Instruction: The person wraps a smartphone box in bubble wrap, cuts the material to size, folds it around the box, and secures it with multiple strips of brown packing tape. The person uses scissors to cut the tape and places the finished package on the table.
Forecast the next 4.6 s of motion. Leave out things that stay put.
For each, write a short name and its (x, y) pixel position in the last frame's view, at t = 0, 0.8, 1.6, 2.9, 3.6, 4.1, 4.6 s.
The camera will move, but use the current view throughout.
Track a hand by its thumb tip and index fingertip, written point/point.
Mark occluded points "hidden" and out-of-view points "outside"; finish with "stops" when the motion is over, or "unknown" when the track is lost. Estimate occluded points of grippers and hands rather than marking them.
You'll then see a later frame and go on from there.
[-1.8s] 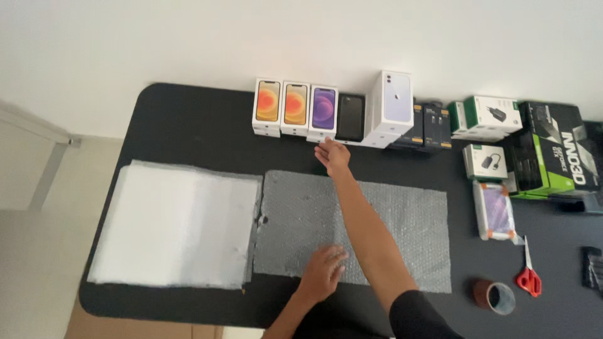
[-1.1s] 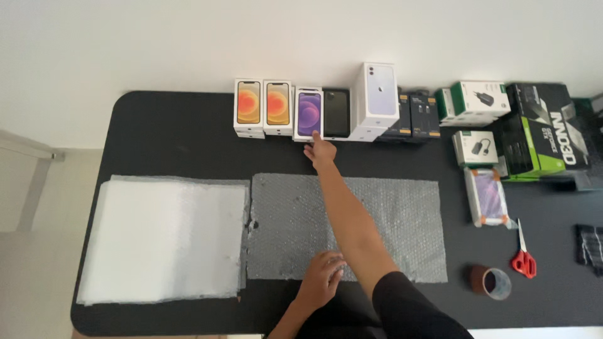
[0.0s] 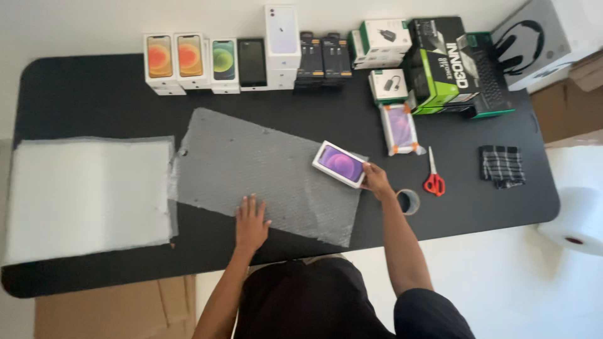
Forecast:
left hand: (272, 220)/(264, 204) (319, 178)/(307, 161) (313, 176)/(309, 164) (303, 195)/(298, 178) (308, 199)/(303, 185) (315, 219)/(312, 209) (314, 219)/(308, 204)
right hand: (364, 162)/(362, 164) (351, 181)/(356, 176) (351, 185)/(358, 174) (354, 191)/(363, 181) (382, 175)/(387, 168) (431, 181)/(442, 178) (338, 173)/(333, 136)

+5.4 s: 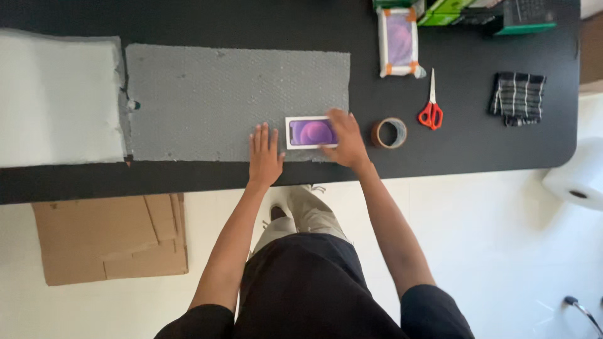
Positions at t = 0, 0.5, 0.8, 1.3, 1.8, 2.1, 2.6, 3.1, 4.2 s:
left hand: (285, 154)/(278, 132) (290, 165)/(283, 144) (287, 167)/(282, 146) (287, 169)/(281, 147) (288, 169)/(286, 149) (294, 160)/(287, 137) (286, 154)/(284, 140) (285, 152)/(285, 147) (278, 167)/(280, 152)
right hand: (320, 156)/(322, 118) (338, 160)/(343, 146) (338, 163)/(341, 148) (345, 160)/(348, 147) (422, 129)/(441, 115) (420, 124)/(434, 113) (338, 156)/(345, 147) (340, 153)/(344, 148) (426, 114)/(439, 107)

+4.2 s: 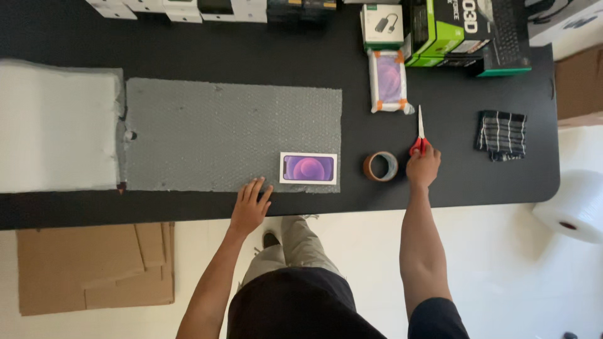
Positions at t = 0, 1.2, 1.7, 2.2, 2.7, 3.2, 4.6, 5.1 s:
red-handled scissors: (421, 139) (292, 234) (271, 225) (269, 218) (270, 214) (269, 213) (278, 209) (331, 165)
left hand: (271, 199)/(272, 184) (260, 207)/(261, 196) (261, 199)/(262, 191) (263, 190)/(263, 194) (266, 192)/(265, 195) (266, 192)/(264, 195) (264, 188)/(265, 185) (281, 181)/(276, 172)
right hand: (415, 148)/(427, 143) (290, 249)/(293, 242) (267, 232)/(269, 235) (266, 222)/(265, 226) (264, 219)/(265, 222) (265, 218)/(266, 223) (276, 208)/(277, 218) (324, 177)/(337, 170)

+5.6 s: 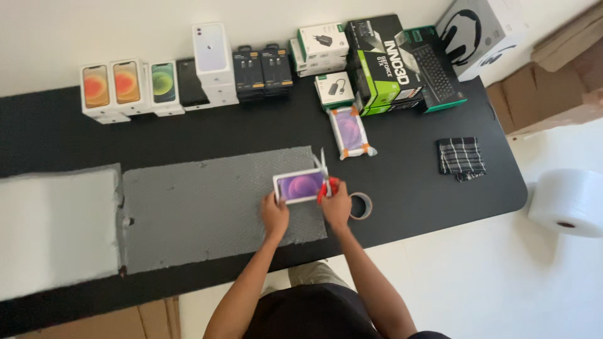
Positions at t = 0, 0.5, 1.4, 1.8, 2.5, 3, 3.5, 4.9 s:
purple smartphone box: (301, 186) (350, 137) stops
large bubble wrap sheet: (222, 207) (222, 207) (217, 198) (217, 196) (215, 192) (213, 189) stops
red-handled scissors: (326, 179) (373, 137) (285, 229) (286, 237) (263, 227) (259, 221) (255, 220) (255, 197)
left hand: (282, 199)/(276, 193) (334, 152)/(326, 137) (255, 224)/(249, 207) (254, 232)/(253, 222) (247, 220)/(247, 218) (255, 228)/(255, 217) (256, 231)/(258, 218) (253, 232)/(260, 220)
right hand: (320, 192)/(332, 185) (365, 144)/(379, 138) (275, 244)/(285, 241) (275, 249)/(281, 241) (259, 230)/(259, 241) (252, 225)/(257, 236) (249, 225)/(253, 236) (247, 200)/(250, 212)

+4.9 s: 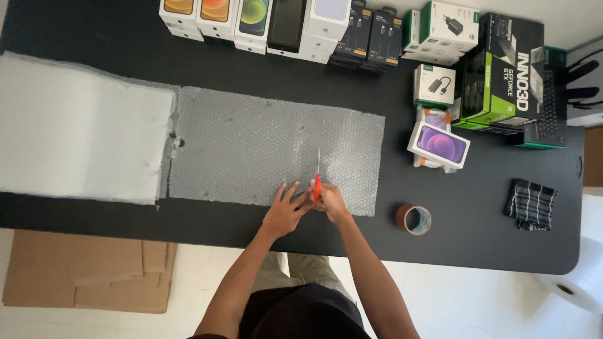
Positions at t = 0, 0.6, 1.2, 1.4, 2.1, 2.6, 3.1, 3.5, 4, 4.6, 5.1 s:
large bubble wrap sheet: (277, 151) (277, 151) (279, 154) (278, 153) (280, 154) (244, 148) stops
small bubble wrap piece: hidden hidden hidden hidden hidden (349, 160) (349, 160) (349, 160) (355, 161) (370, 150) (360, 157)
red-handled scissors: (318, 177) (320, 164) (323, 151) (323, 145) (324, 127) (355, 148) (377, 186) (390, 190) (432, 186) (433, 190) (438, 197)
left hand: (304, 212)/(314, 203) (303, 212)/(313, 204) (303, 212)/(314, 203) (303, 211)/(314, 203) (302, 212)/(315, 203) (305, 210)/(312, 195) (334, 211)/(334, 194) (397, 195)/(392, 189) (390, 188)/(384, 177) (355, 196)/(364, 176) (312, 183)/(327, 170)
right hand: (310, 178)/(307, 190) (312, 168)/(311, 180) (314, 153)/(313, 164) (315, 148)/(313, 159) (318, 128)/(316, 139) (348, 153)/(349, 157) (380, 201)/(385, 196) (394, 206)/(397, 198) (436, 197)/(438, 188) (440, 201)/(440, 193) (364, 186)/(365, 172)

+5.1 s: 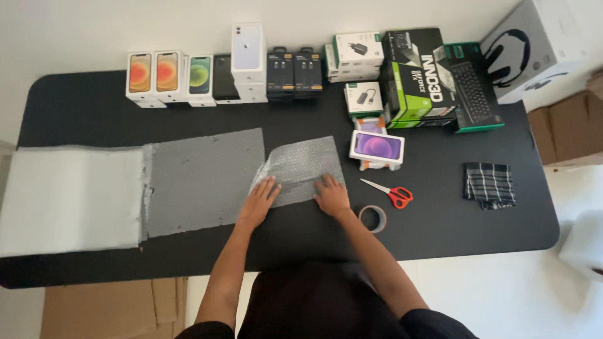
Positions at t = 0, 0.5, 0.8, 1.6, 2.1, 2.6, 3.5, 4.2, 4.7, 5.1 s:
purple smartphone box: (377, 147) (377, 147) (377, 147) (377, 147) (377, 147) (377, 152) (314, 177) stops
large bubble wrap sheet: (204, 184) (201, 184) (188, 179) (180, 187) stops
small bubble wrap piece: (301, 171) (301, 183) (294, 183) (303, 182) (282, 178) stops
left hand: (269, 203)/(280, 189) (240, 201)/(239, 202) (200, 205)/(204, 205) (235, 218)/(234, 210) (269, 207)/(267, 200) (353, 162)/(345, 153) (293, 202)/(287, 189) (293, 204)/(291, 189) (281, 192)/(280, 183) (250, 197)/(231, 189)
right hand: (315, 197)/(314, 184) (272, 197)/(276, 195) (209, 202)/(213, 190) (279, 199)/(288, 186) (306, 184)/(312, 169) (406, 155)/(412, 154) (314, 199)/(320, 195) (311, 202)/(327, 192) (334, 193)/(337, 188) (319, 185)/(332, 180)

